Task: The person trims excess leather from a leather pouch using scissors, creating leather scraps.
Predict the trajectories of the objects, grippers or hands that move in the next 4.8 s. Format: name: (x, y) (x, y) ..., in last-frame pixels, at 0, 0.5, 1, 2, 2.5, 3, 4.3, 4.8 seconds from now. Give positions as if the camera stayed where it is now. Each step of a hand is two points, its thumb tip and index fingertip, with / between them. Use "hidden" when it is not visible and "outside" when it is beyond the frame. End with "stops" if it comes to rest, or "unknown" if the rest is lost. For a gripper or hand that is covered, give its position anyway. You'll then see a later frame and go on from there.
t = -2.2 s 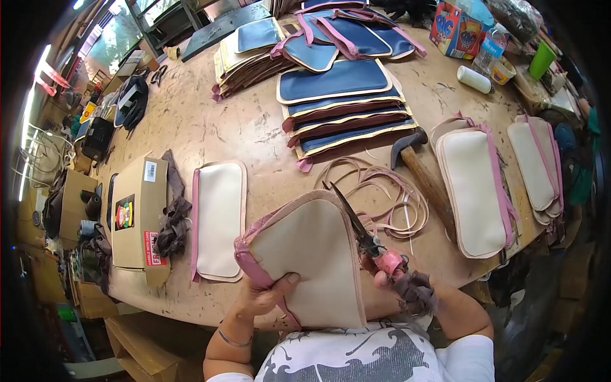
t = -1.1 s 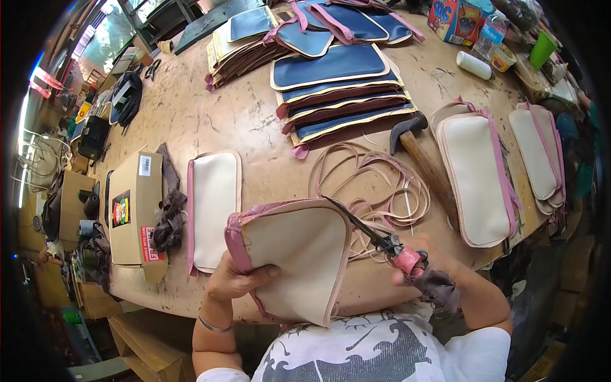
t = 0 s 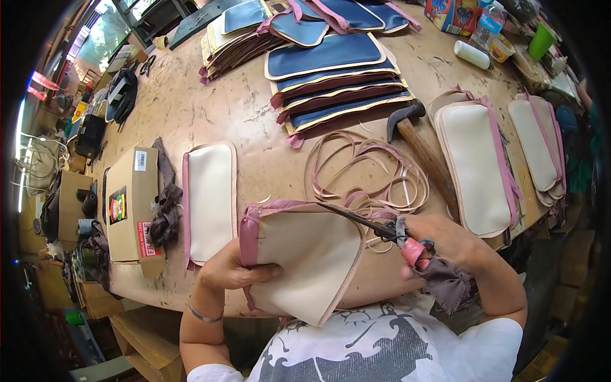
scissors with cloth-wrapped pink handles: (395, 233) (391, 231) (393, 225) (340, 285) (314, 285) (302, 283) (367, 248) (424, 172)
cream leather pouch with pink zipper: (304, 258) (310, 259) (285, 219) (243, 221) (246, 218) (248, 218) (279, 222) (284, 221)
left hand: (278, 270)/(284, 249) (280, 274)/(288, 252) (247, 232)/(244, 207) (249, 267)/(231, 239) (245, 275)/(234, 246) (246, 277)/(240, 247) (281, 264)/(276, 230) (234, 255)/(216, 225)
right hand: (395, 277)/(406, 244) (390, 263)/(403, 237) (374, 279)/(371, 229) (345, 310)/(367, 304) (317, 291)/(336, 297) (304, 290)/(322, 295) (357, 296)/(353, 265) (375, 217)/(394, 161)

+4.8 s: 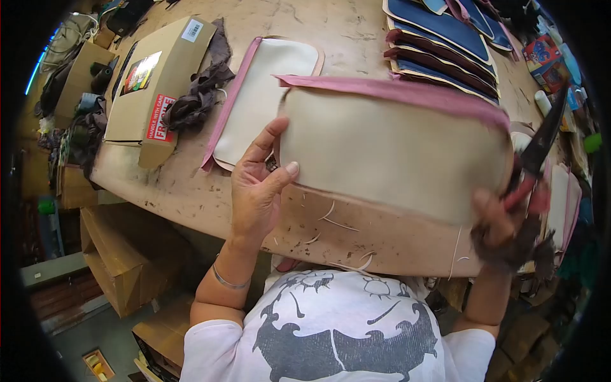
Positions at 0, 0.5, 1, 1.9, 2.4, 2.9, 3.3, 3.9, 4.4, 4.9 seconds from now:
scissors with cloth-wrapped pink handles: (529, 172) (402, 232) (400, 235) (421, 229) (409, 245) (403, 239) (400, 235) (411, 256) (417, 274) (425, 280)
cream leather pouch with pink zipper: (393, 148) (374, 153) (378, 155) (354, 137) (367, 140) (366, 137) (367, 137) (381, 143) (400, 155) (414, 164)
left hand: (302, 165)/(287, 120) (322, 203)/(314, 149) (317, 200)/(324, 152) (327, 194)/(330, 143) (337, 214)/(344, 175) (334, 212)/(341, 173) (333, 210)/(342, 171) (354, 219)/(359, 168) (382, 234)/(388, 186) (395, 240)/(396, 175)
right hand: (483, 188)/(499, 150) (424, 252)/(416, 247) (412, 259)/(405, 247) (461, 256)/(425, 258) (436, 261)/(420, 268) (425, 251)/(412, 261) (418, 248)/(413, 259) (423, 272)/(420, 280) (421, 296)/(422, 300) (441, 300)/(427, 305)

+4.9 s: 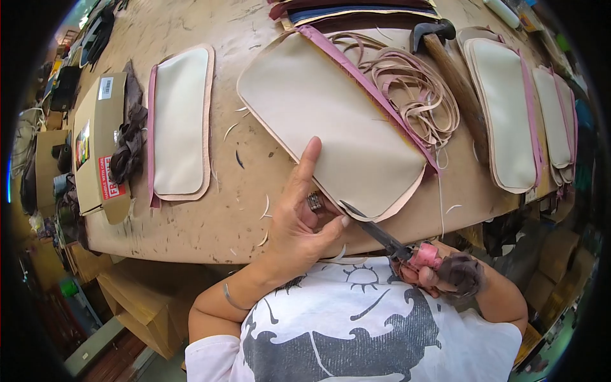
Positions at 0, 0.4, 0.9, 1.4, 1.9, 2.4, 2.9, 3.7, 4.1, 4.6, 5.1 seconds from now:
scissors with cloth-wrapped pink handles: (403, 253) (408, 256) (400, 253) (397, 249) (393, 242) (387, 241) (383, 238) (375, 230) (369, 227) (364, 228) (355, 224)
cream leather pouch with pink zipper: (332, 121) (329, 124) (331, 125) (319, 126) (322, 124) (329, 129) (331, 132) (327, 125) (328, 129) (326, 132) (332, 136)
left hand: (342, 219)/(315, 142) (349, 222)/(310, 146) (339, 221)/(315, 152) (343, 215)/(291, 142) (340, 214)/(296, 146) (333, 210)/(287, 137) (338, 214)/(292, 147) (318, 199)/(271, 128) (320, 203)/(267, 134) (302, 193)/(254, 126) (311, 204)/(246, 132)
right hand: (421, 280)/(419, 278) (421, 282)/(418, 281) (414, 276)/(415, 279) (430, 272)/(417, 279) (418, 260)/(411, 270) (418, 258)/(407, 267) (397, 259)/(399, 269) (396, 249)/(392, 264) (389, 243)/(394, 262) (388, 246)/(386, 264) (382, 243)/(384, 262)

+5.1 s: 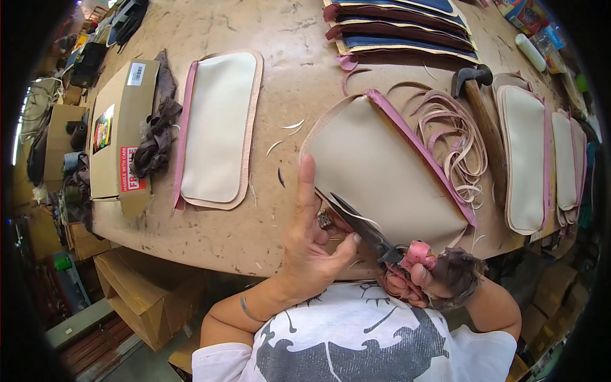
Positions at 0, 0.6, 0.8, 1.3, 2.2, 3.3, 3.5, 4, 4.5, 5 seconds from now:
scissors with cloth-wrapped pink handles: (390, 255) (384, 252) (378, 249) (371, 256) (361, 237) (367, 236) (375, 244) (386, 262) (400, 276) (406, 285)
cream leather pouch with pink zipper: (384, 174) (386, 175) (387, 175) (384, 180) (351, 136) (356, 143) (363, 149) (376, 157) (390, 161) (392, 164)
left hand: (354, 233)/(301, 157) (355, 236)/(287, 163) (355, 238)/(290, 166) (317, 215)/(309, 140) (277, 205)/(258, 157) (285, 207)/(268, 161) (289, 217)/(284, 170) (319, 233)/(306, 173) (343, 243)/(327, 174) (344, 249)/(331, 190)
right hand: (417, 275)/(408, 289) (397, 270)/(402, 285) (396, 268)/(397, 287) (373, 279)/(384, 284) (366, 255)/(386, 261) (373, 258)/(390, 261) (385, 261)/(397, 267) (388, 282)/(397, 286) (406, 302)/(413, 300) (405, 313)/(414, 304)

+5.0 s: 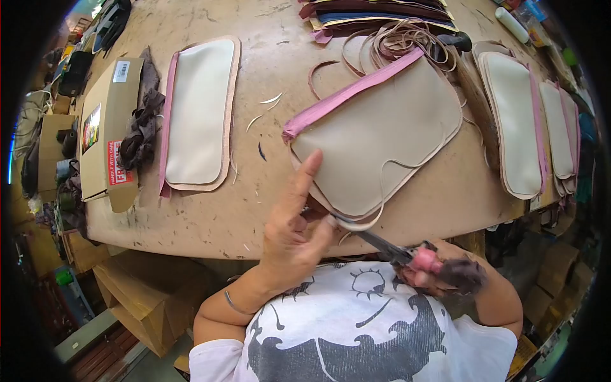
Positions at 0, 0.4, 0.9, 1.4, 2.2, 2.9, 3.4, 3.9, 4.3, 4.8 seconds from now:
scissors with cloth-wrapped pink handles: (403, 257) (455, 234) (451, 228) (449, 221) (448, 230) (432, 216) (439, 155) (418, 110) (386, 164) (375, 169)
cream leather pouch with pink zipper: (376, 134) (354, 126) (356, 118) (342, 74) (509, 120) stops
cream leather pouch with pink zipper: (200, 115) (200, 115) (200, 115) (200, 115) (200, 115) (205, 114) (215, 108) (273, 151) (226, 138) (219, 147)
left hand: (330, 218)/(310, 155) (296, 184)/(280, 131) (303, 171)/(296, 120) (199, 135)/(162, 63) (478, 172)/(517, 176) (182, 105)/(158, 94) (158, 118)/(161, 97) (295, 199)/(301, 166) (256, 172)/(256, 137) (264, 173)/(254, 136)
right hand: (405, 287)/(414, 278) (458, 265)/(466, 235) (464, 248)/(470, 231) (457, 245)/(466, 221) (459, 249)/(465, 227) (439, 246)/(441, 211) (439, 230)/(411, 182) (397, 164)/(388, 159) (376, 234)/(365, 192) (356, 233)/(371, 198)

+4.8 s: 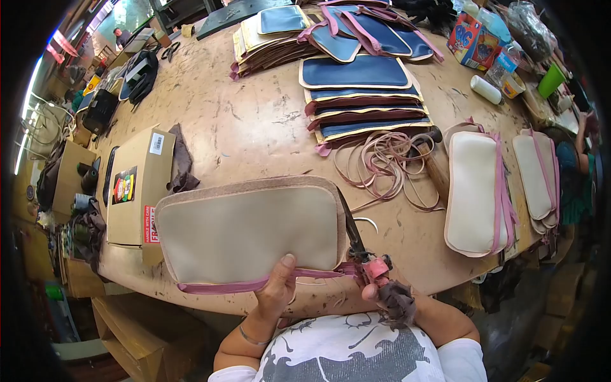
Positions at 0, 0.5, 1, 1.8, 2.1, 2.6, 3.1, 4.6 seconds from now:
scissors with cloth-wrapped pink handles: (359, 254) (365, 253) (368, 255) (378, 260) (389, 261) (393, 264) stops
cream leather pouch with pink zipper: (252, 236) (259, 241) (262, 248) (264, 243) (263, 240) (273, 238) (281, 237) (303, 242)
left hand: (287, 259)/(280, 234) (301, 267)/(289, 240) (301, 276)/(291, 247) (295, 275)/(287, 246) (287, 275)/(278, 245) (295, 276)/(292, 258) (300, 278)/(300, 262) (325, 293)/(324, 275)
right hand: (346, 296)/(357, 273) (357, 285)/(368, 278) (364, 275)/(365, 269) (372, 291)/(381, 280) (386, 295)/(396, 280) (390, 296)/(397, 277) (398, 292)/(404, 275) (393, 290)/(395, 281)

